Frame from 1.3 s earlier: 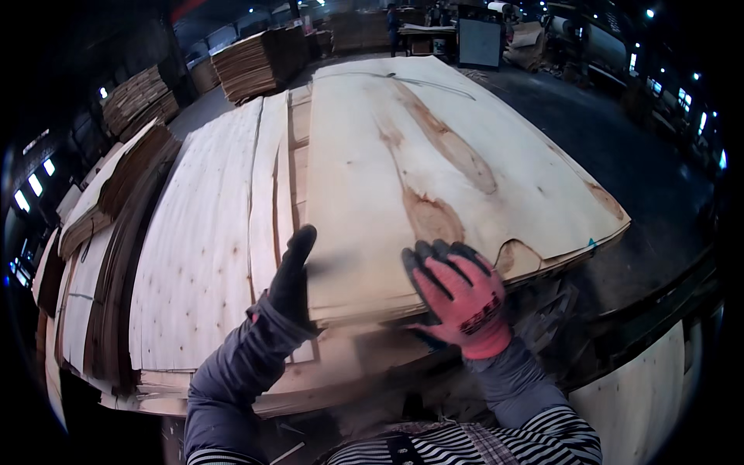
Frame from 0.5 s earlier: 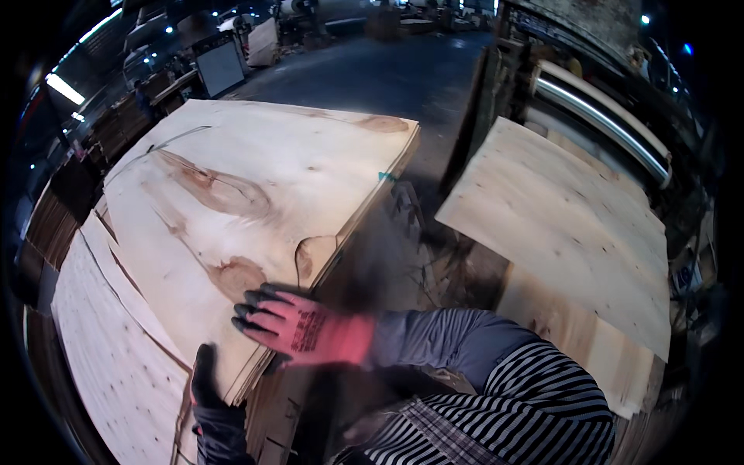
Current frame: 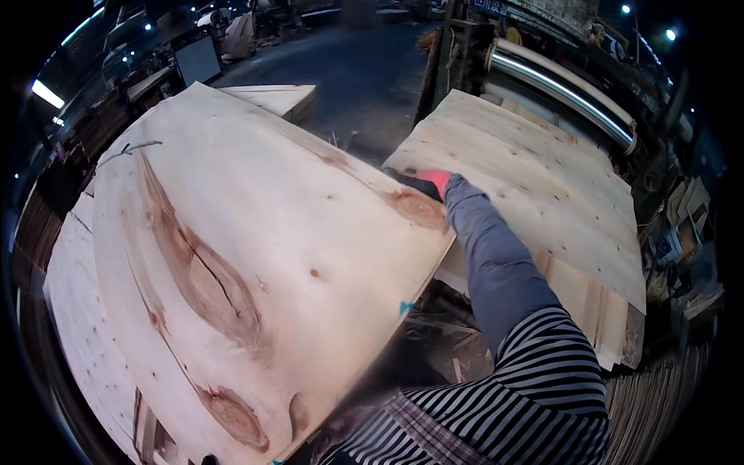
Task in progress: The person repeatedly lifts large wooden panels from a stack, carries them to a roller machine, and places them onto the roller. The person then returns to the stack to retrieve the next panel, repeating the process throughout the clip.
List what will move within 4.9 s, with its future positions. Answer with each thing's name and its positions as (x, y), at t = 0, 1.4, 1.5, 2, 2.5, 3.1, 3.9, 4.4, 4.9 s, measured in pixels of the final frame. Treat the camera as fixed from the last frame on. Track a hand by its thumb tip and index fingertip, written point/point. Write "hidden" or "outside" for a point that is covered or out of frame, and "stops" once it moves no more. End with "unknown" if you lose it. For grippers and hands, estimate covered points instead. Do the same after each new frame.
veneer panel with long brown knots: (250, 238) (257, 188) (260, 180) (294, 162) (438, 104) (610, 259) (431, 91) stops
left hand: (235, 404)/(225, 390) (306, 291)/(304, 287) (298, 284)/(299, 280) (291, 274)/(293, 271) (285, 254)/(291, 251) (433, 280)/(420, 250) (121, 363)/(112, 343) (101, 271)/(117, 274) (114, 273)/(124, 287)
right hand: (396, 174)/(415, 156) (352, 185)/(357, 182) (353, 183)/(357, 186) (387, 166)/(390, 173) (558, 175)/(547, 177) (658, 293)/(659, 283) (258, 322)/(242, 255) (192, 202)/(184, 155) (274, 103)/(279, 93)

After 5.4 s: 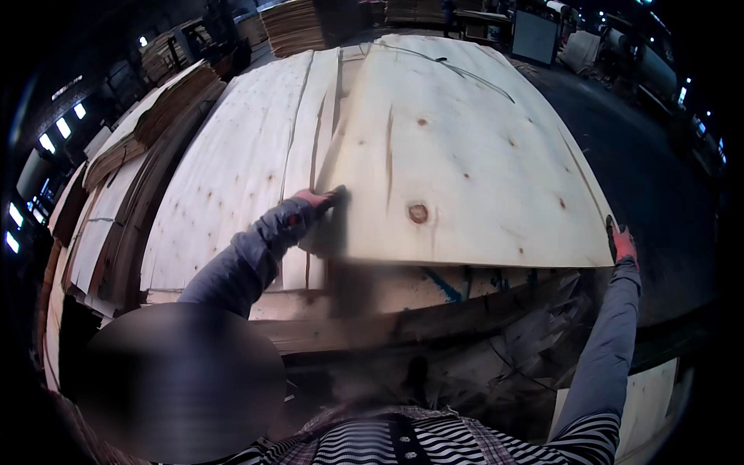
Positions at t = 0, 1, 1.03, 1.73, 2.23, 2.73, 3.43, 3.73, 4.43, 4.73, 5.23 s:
pale veneer panel with round knot: (453, 145) (463, 206) (469, 206) (446, 210) (445, 237) (525, 432) outside outside hidden hidden hidden
striped-grain veneer panel: hidden hidden hidden hidden hidden hidden (544, 217) (544, 217) (543, 215) (578, 196) (550, 181)
left hand: (345, 190)/(323, 204) (254, 233)/(246, 218) (255, 232)/(250, 220) (249, 207)/(248, 202) (210, 335)/(231, 325) outside outside outside (474, 322)/(514, 283) (508, 297)/(575, 249) (551, 318)/(585, 276)
right hand: (609, 224)/(624, 225) (622, 333)/(629, 334) (624, 329)/(629, 332) (614, 374)/(609, 359) (544, 458)/(529, 444) unknown

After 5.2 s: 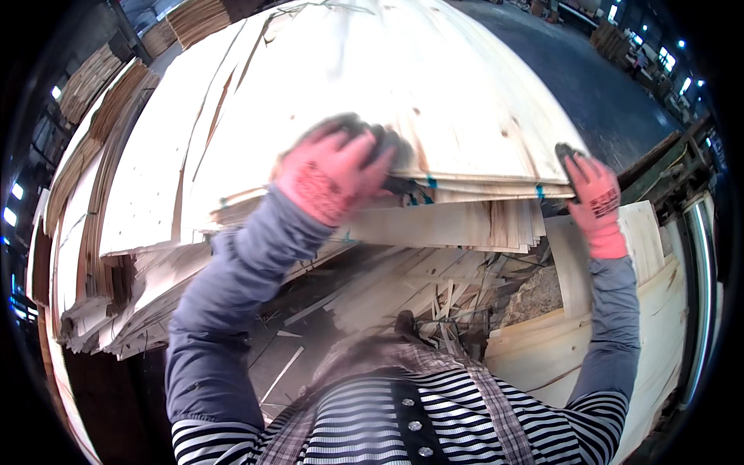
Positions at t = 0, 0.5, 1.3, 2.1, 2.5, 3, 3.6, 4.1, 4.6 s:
striped-grain veneer panel: (389, 87) (333, 212) (469, 363) (546, 408) (587, 383) (608, 358) stops
left hand: (374, 192)/(384, 143) (231, 395)/(191, 366) (277, 437)/(301, 420) (362, 422)/(374, 415) (473, 394)/(473, 392) (463, 453)/(454, 453) outside outside outside
right hand: (571, 199)/(568, 159) (482, 400)/(513, 360) unknown

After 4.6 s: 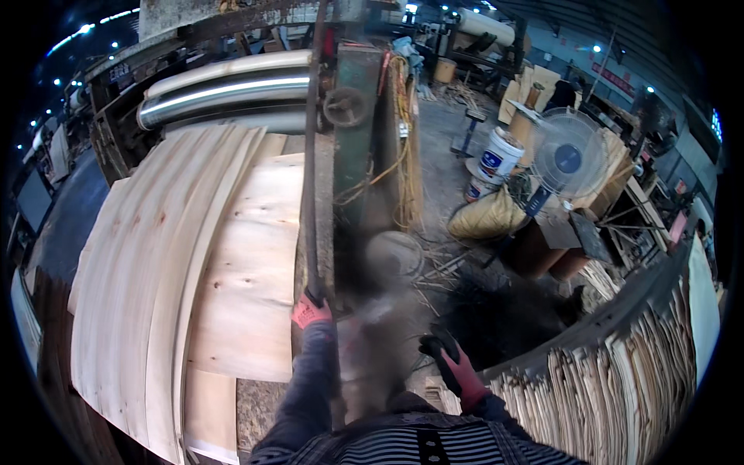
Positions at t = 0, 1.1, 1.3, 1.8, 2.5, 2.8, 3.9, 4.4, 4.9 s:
long dark rod: (313, 174) (254, 94) (246, 103) (302, 81) (320, 94) (313, 107) hidden hidden hidden
left hand: (328, 301)/(301, 291) (318, 283)/(327, 288) (322, 330)/(324, 336) (329, 301)/(318, 303) (322, 308)/(300, 306) (322, 314)/(301, 308) outside outside unknown
right hand: (438, 353)/(438, 338) (241, 100)/(242, 108) (238, 148)/(240, 156) (287, 121)/(278, 128) (314, 136)/(296, 140) (325, 199)/(323, 190) (284, 421)/(258, 411) (276, 458)/(248, 449) unknown

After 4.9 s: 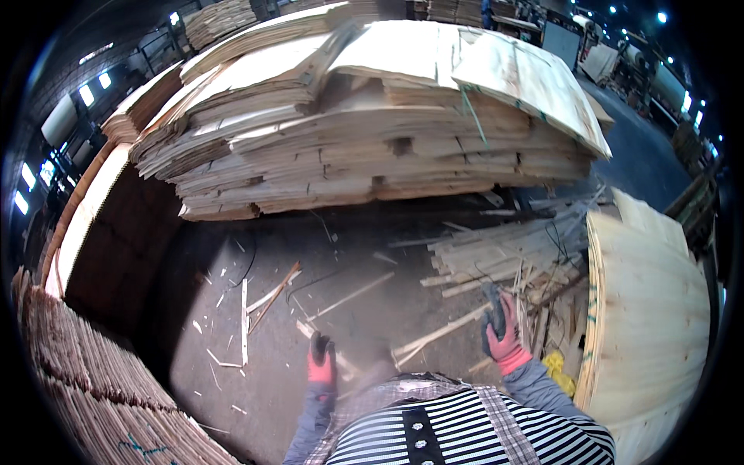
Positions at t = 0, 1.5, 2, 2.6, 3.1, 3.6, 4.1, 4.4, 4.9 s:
white veneer panel with small speckled knots: (395, 46) (422, 27) (430, 23) (425, 70) (433, 54) (432, 58) (443, 66) (395, 111) (433, 130)
left hand: (330, 345)/(320, 333) (359, 87)/(359, 85) (366, 72)/(374, 73) (336, 106)/(339, 108) (371, 119)/(385, 135) (366, 143)/(368, 141) (357, 183)/(358, 178) (359, 242)/(363, 239) (392, 282)/(402, 283)
right hand: (488, 328)/(502, 297) (529, 109)/(538, 108) (554, 115)/(561, 112) (510, 124)/(521, 108) (522, 126)/(513, 128) (511, 152)/(504, 151) (510, 146)/(498, 152) (508, 197)/(498, 202) (517, 272)/(525, 257)

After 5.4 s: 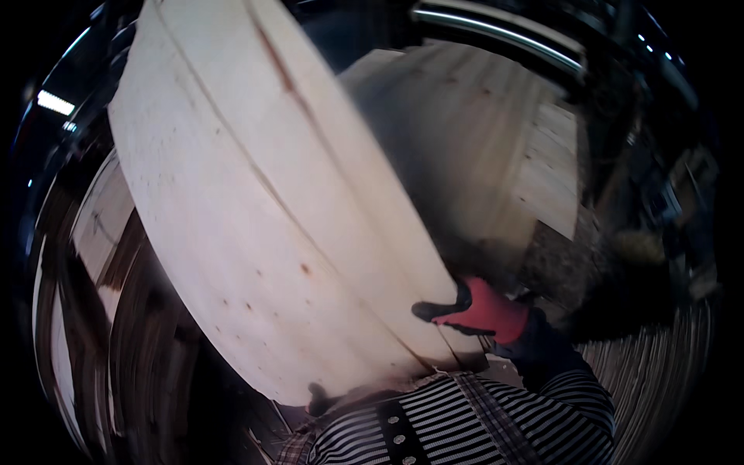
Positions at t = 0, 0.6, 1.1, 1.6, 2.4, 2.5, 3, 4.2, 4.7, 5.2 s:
white veneer panel with small speckled knots: (267, 192) (420, 161) (415, 128) (419, 121) (397, 101) (393, 101) (396, 101) (387, 92) (413, 105) (417, 105)
left hand: (316, 371)/(340, 365) (342, 271)/(349, 261) (350, 213)/(356, 221) (317, 212)/(319, 178) (310, 194)/(322, 177) (307, 190)/(318, 173) (296, 194)/(308, 176) (281, 125)/(289, 125) (298, 150)/(300, 149) (302, 153)/(303, 155)
right hand: (437, 316)/(438, 279) (507, 304)/(508, 294) (495, 245)/(535, 234) (415, 235)/(451, 219) (414, 230)/(457, 210) (419, 225)/(459, 207) (401, 230)/(446, 207) (471, 222)/(460, 213) (473, 239)/(479, 234) (472, 234)/(474, 225)

